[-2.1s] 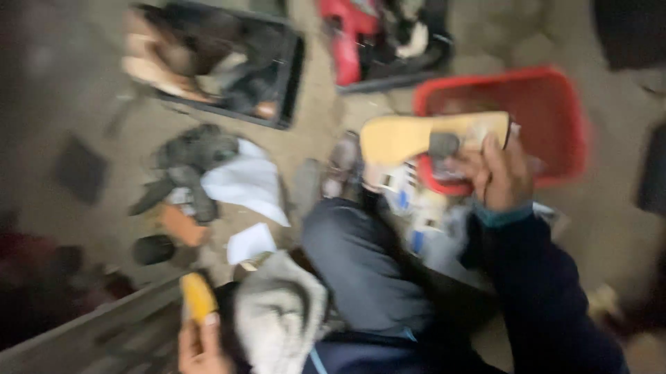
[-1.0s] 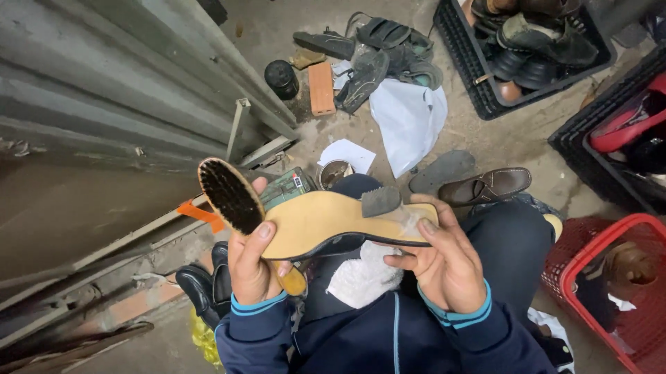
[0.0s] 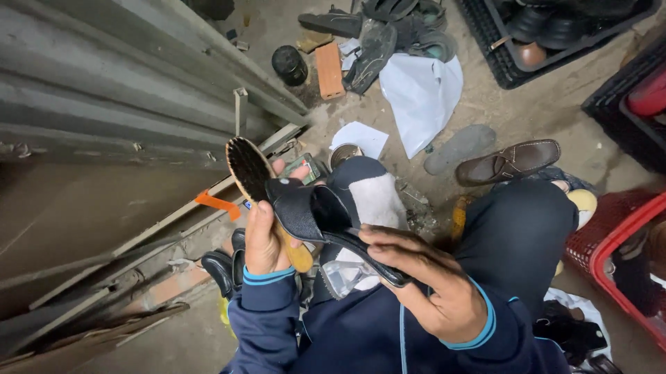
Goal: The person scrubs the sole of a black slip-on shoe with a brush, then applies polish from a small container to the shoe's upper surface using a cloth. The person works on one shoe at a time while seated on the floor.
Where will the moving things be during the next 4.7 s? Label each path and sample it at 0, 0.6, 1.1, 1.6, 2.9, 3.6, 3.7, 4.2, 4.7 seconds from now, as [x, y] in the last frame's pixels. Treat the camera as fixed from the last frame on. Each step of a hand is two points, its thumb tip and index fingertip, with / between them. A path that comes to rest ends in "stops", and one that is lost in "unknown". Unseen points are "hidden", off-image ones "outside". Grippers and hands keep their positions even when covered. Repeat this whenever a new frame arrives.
black heeled slip-on shoe with tan sole: [333, 226] [323, 227] [320, 230] [325, 226] [391, 206] [389, 156] [388, 159] [382, 161] [414, 149]
wooden shoe brush: [258, 187] [203, 193] [201, 193] [211, 190] [288, 175] [382, 247] [364, 237] [361, 190] [405, 241]
left hand: [262, 203]/[280, 162] [248, 242]/[230, 170] [247, 239]/[228, 169] [248, 229]/[238, 166] [324, 198]/[313, 166] [376, 269]/[373, 231] [352, 261]/[347, 225] [349, 206]/[349, 179] [397, 262]/[396, 220]
right hand: [387, 275]/[374, 250] [391, 270]/[408, 244] [414, 279]/[408, 269] [403, 278]/[409, 266] [403, 220]/[394, 192] [383, 212]/[412, 133] [392, 193]/[410, 135] [386, 191]/[400, 150] [420, 181]/[434, 145]

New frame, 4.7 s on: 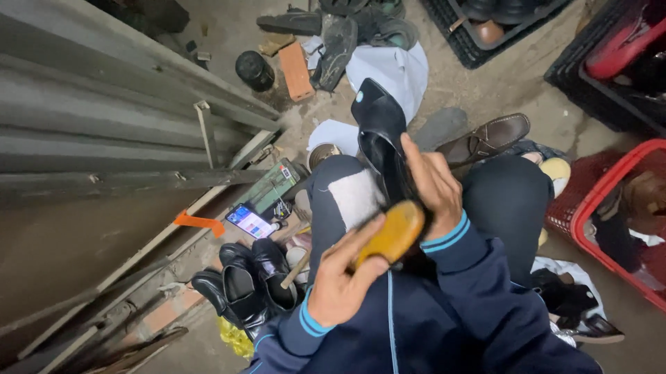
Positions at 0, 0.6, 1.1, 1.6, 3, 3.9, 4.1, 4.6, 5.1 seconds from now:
black heeled slip-on shoe with tan sole: [385, 143] [384, 173] [402, 167] [425, 152] [441, 145] [439, 153] [481, 143] [401, 188] [386, 201]
wooden shoe brush: [389, 237] [368, 222] [382, 193] [402, 193] [411, 182] [414, 185] [433, 221] [291, 203] [295, 180]
left hand: [384, 259]/[378, 217] [361, 212]/[356, 182] [384, 235]/[370, 194] [395, 243]/[389, 200] [406, 223]/[397, 182] [407, 216]/[403, 179] [410, 272]/[411, 232] [295, 232]/[268, 192] [300, 197]/[276, 165]
right hand: [397, 175]/[404, 137] [407, 199]/[397, 177] [416, 193]/[417, 174] [433, 190]/[443, 166] [455, 177]/[454, 148] [447, 185]/[453, 160] [480, 161]/[513, 138] [398, 164]/[412, 145] [384, 182]/[391, 166]

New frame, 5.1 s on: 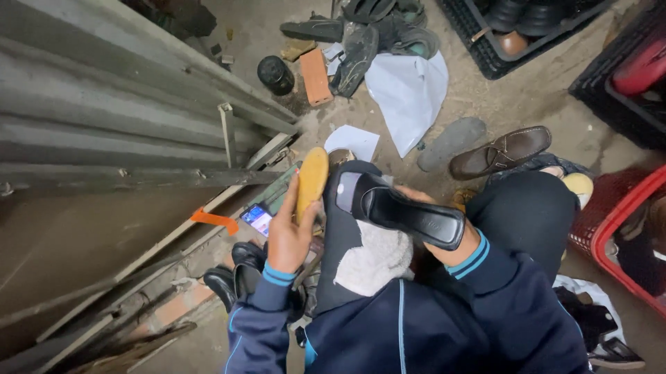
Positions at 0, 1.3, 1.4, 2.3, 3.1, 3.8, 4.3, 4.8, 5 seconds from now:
black heeled slip-on shoe with tan sole: [400, 210] [399, 201] [395, 195] [398, 205] [402, 227] [372, 244] [366, 246] [353, 245] [354, 251]
wooden shoe brush: [311, 185] [353, 211] [369, 227] [341, 219] [340, 207] [320, 219] [296, 203] [298, 209] [299, 209]
left hand: [316, 202]/[294, 170] [356, 239]/[334, 202] [368, 254]/[352, 213] [340, 243]/[325, 203] [339, 230]/[330, 190] [315, 248]/[310, 203] [295, 226]/[284, 188] [313, 223]/[313, 220] [315, 226]/[312, 218]
right hand: [398, 190]/[406, 175] [399, 221]/[381, 221] [402, 216]/[391, 213] [407, 223]/[385, 227] [395, 228]/[390, 216] [392, 243]/[385, 234] [383, 243]/[380, 240] [391, 268]/[355, 261] [399, 284]/[398, 239]

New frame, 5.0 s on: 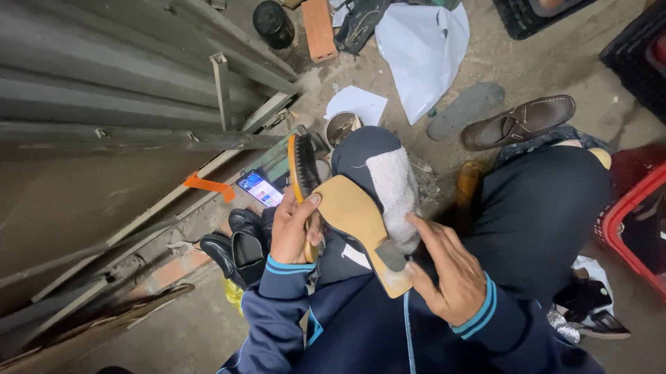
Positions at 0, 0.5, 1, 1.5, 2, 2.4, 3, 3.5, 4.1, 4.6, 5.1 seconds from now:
black heeled slip-on shoe with tan sole: [361, 226] [366, 215] [369, 222] [379, 198] [388, 187] [388, 184] [372, 199] [391, 186] [387, 205] [387, 199] [384, 189]
wooden shoe brush: [302, 179] [296, 169] [293, 160] [301, 155] [315, 173] [347, 182] [333, 189] [320, 170] [319, 165] [324, 172] [323, 173]
left hand: [319, 198]/[315, 189] [317, 191]/[310, 165] [317, 178]/[311, 158] [327, 179]/[316, 167] [319, 196]/[297, 162] [351, 199]/[339, 160] [338, 203]/[324, 168] [330, 184]/[306, 151] [314, 182]/[301, 154] [344, 198]/[302, 152] [376, 214]/[282, 165]
right hand: [410, 264]/[412, 217] [400, 264]/[397, 228] [403, 254]/[395, 225] [407, 230]/[409, 194] [391, 213]/[411, 166] [386, 212]/[410, 171] [413, 233]/[390, 186] [389, 208]/[414, 165] [399, 215]/[385, 198] [388, 215]/[384, 190] [385, 229]/[421, 179]

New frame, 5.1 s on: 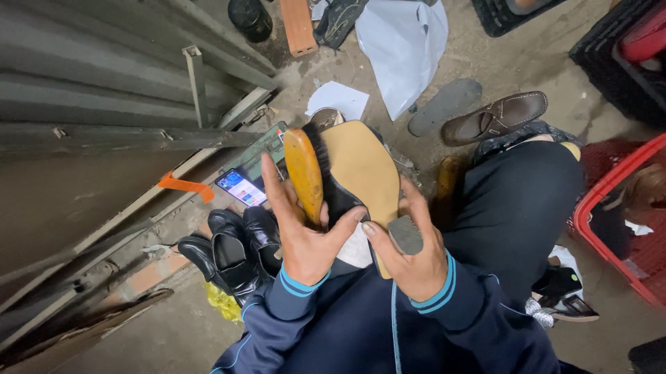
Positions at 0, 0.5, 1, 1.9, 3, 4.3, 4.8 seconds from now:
black heeled slip-on shoe with tan sole: [369, 187] [363, 198] [368, 192] [395, 213] [378, 187] [379, 190] [390, 196]
wooden shoe brush: [307, 171] [284, 159] [303, 166] [299, 176] [292, 205] hidden hidden
round black shoe polish tin: [274, 179] [274, 179] [274, 179] [274, 179] [274, 179] [294, 190] [303, 172]
left hand: [362, 212]/[263, 164] [331, 189]/[240, 148] [356, 203]/[261, 152] [315, 189]/[282, 156] [312, 206]/[300, 209] [308, 191]/[292, 194] [315, 190]/[290, 163]
right hand: [371, 227]/[405, 176] [369, 235]/[386, 186] [373, 235]/[394, 185] [421, 214]/[390, 237] [391, 205]/[392, 180] [392, 214]/[399, 185] [419, 222]/[421, 188]

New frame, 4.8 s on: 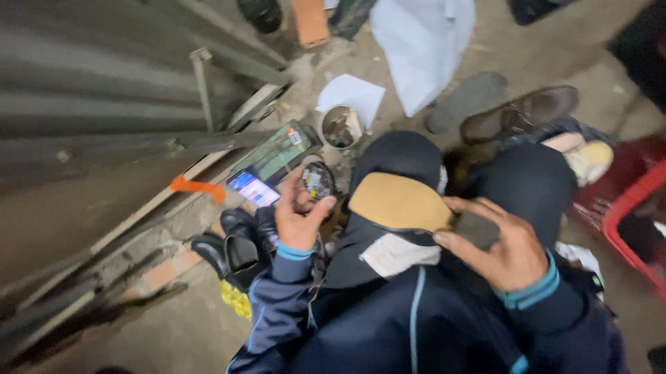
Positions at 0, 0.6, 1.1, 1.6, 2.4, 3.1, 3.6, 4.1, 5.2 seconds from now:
black heeled slip-on shoe with tan sole: [411, 210] [450, 212] [462, 214] stops
round black shoe polish tin: [317, 181] [358, 181] [488, 263] [402, 261] [420, 300] [423, 307] [429, 299] [437, 299] [395, 288]
left hand: [329, 197]/[303, 168] [366, 206]/[333, 157] [461, 285]/[435, 207] [402, 272]/[378, 218] [404, 272]/[420, 242] [427, 329]/[422, 266] [442, 322]/[425, 259] [420, 292]/[418, 242] [326, 227]/[370, 221]
right hand: [442, 240]/[444, 203] [467, 231]/[489, 193] [477, 288]/[471, 230] [440, 284]/[437, 250] [432, 280]/[426, 267] [432, 297]/[431, 282] [439, 275]/[436, 277] [429, 305]/[443, 281] [390, 308]/[394, 276]

